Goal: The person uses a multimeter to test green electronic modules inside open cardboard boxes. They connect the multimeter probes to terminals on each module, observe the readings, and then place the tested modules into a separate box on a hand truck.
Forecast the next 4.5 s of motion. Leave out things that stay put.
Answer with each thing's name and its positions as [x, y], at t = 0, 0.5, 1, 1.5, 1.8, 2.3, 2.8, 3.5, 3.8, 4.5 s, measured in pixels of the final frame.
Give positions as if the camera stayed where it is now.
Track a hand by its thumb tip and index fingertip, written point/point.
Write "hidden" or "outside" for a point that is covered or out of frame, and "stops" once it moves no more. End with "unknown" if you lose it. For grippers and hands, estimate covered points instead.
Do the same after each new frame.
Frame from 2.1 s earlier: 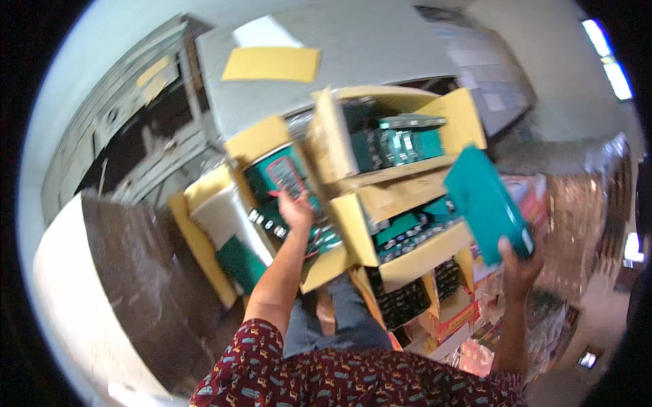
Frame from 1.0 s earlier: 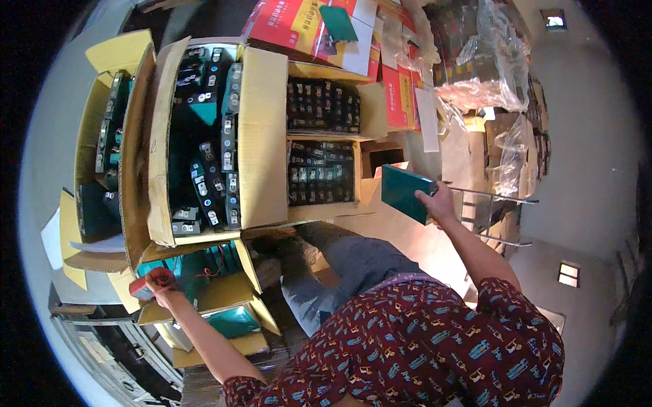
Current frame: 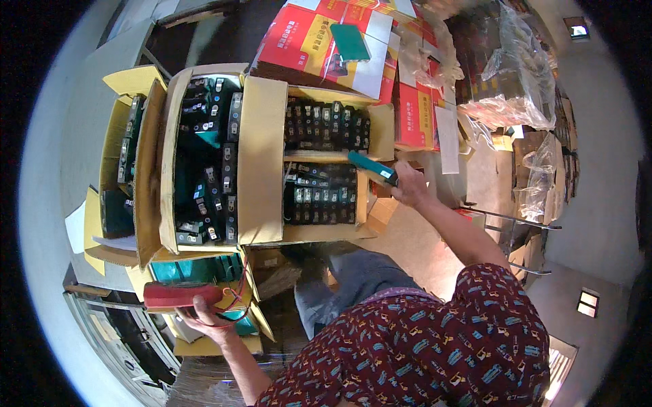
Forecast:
red and black multimeter with leads: [183, 296] [206, 294] [223, 285] [193, 293] [201, 291] [185, 310] [245, 357] [424, 378] [426, 320] [448, 147]
teal green battery module: [372, 168] [366, 186] [352, 185] [343, 184] [343, 182] [345, 182] [356, 179] [355, 182] [355, 184] [443, 213]
left hand: [193, 300]/[178, 289] [222, 301]/[194, 288] [239, 293]/[209, 279] [207, 298]/[180, 284] [214, 298]/[188, 284] [197, 322]/[174, 299] [259, 371]/[227, 354] [441, 383]/[410, 400] [440, 335]/[406, 343] [456, 158]/[441, 144]
right hand: [389, 184]/[400, 171] [385, 191]/[392, 180] [363, 192]/[363, 179] [350, 191]/[351, 177] [351, 188]/[352, 175] [354, 185]/[354, 171] [352, 178]/[347, 161] [354, 179]/[348, 163] [354, 184]/[351, 168] [444, 213]/[449, 209]

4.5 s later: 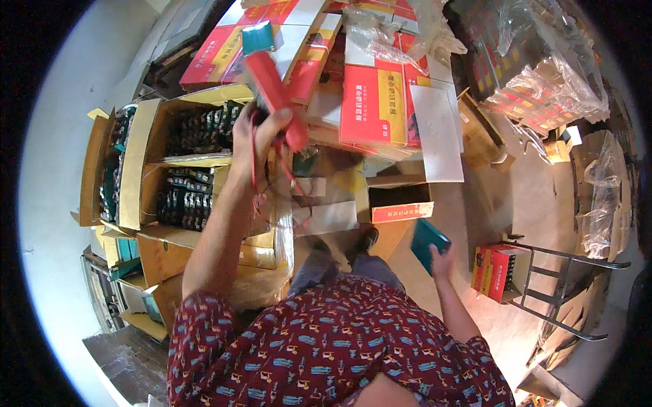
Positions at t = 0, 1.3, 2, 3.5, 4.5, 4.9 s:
red and black multimeter with leads: [275, 100] [378, 90] [378, 90] hidden hidden hidden
teal green battery module: [429, 245] [421, 231] [441, 254] [519, 277] [492, 267] [495, 266]
teal green battery module: [258, 38] [258, 36] [387, 73] [522, 260] [496, 260] [499, 263]
left hand: [289, 112]/[281, 102] [271, 53]/[243, 46] [360, 57]/[369, 69] [522, 257]/[506, 262] [494, 257]/[485, 265] [499, 262]/[491, 269]
right hand: [429, 245]/[442, 240] [432, 235]/[446, 244] [446, 263]/[448, 269] [515, 278]/[516, 285] [491, 265]/[491, 270] [494, 268]/[495, 269]

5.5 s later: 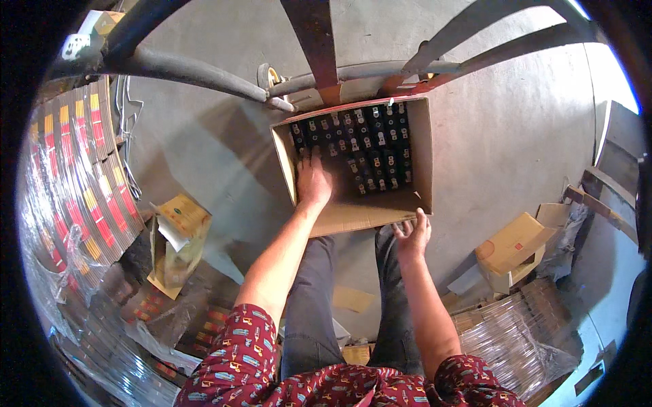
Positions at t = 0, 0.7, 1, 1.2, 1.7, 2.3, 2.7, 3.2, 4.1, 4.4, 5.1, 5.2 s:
left hand: [322, 174]/[314, 150] [328, 163]/[341, 134] [348, 161]/[359, 131] [360, 156]/[376, 128] [400, 180]/[399, 169] [374, 186]/[367, 176] [336, 226]/[333, 210] [311, 365]/[305, 359] [387, 371]/[387, 367] [369, 377]/[370, 375] [327, 349]/[322, 347] [322, 341]/[315, 340]
right hand: [420, 209]/[422, 210] [392, 218]/[399, 206] [390, 215]/[395, 207] [390, 215]/[395, 207] [390, 216]/[395, 208] [389, 215]/[394, 208] [385, 225]/[387, 220] [481, 222]/[479, 217] [391, 326]/[392, 313] [320, 332]/[318, 324] [390, 325]/[393, 326] [422, 340]/[425, 335]

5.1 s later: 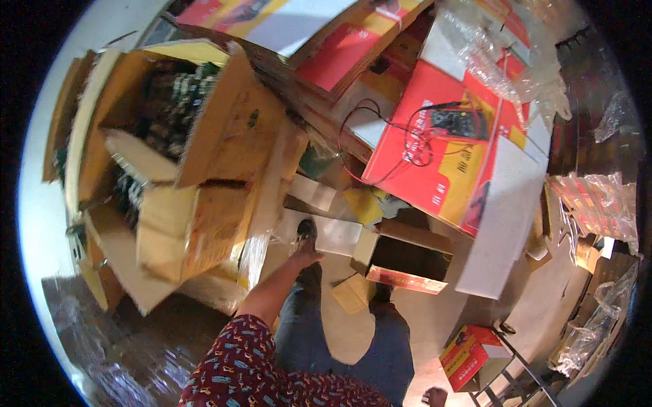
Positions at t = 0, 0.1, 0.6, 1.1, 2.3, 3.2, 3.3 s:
red and black multimeter with leads: [459, 123] [459, 123] [459, 123] [459, 123] [459, 123] [454, 149] [453, 150]
dark green battery module: [317, 163] [317, 163] [317, 163] [326, 165] [210, 208] [406, 33] [402, 37]
left hand: [325, 258]/[311, 231] [328, 241]/[314, 211] [325, 187]/[319, 159] [325, 189]/[321, 164] [287, 251]/[297, 221] [394, 89]/[374, 92] [394, 97]/[371, 101]
right hand: [430, 388]/[428, 390] [410, 406]/[408, 406] [381, 368]/[380, 367] [373, 378]/[373, 377] [313, 234]/[325, 186] [458, 125]/[470, 116] [458, 126]/[469, 116]

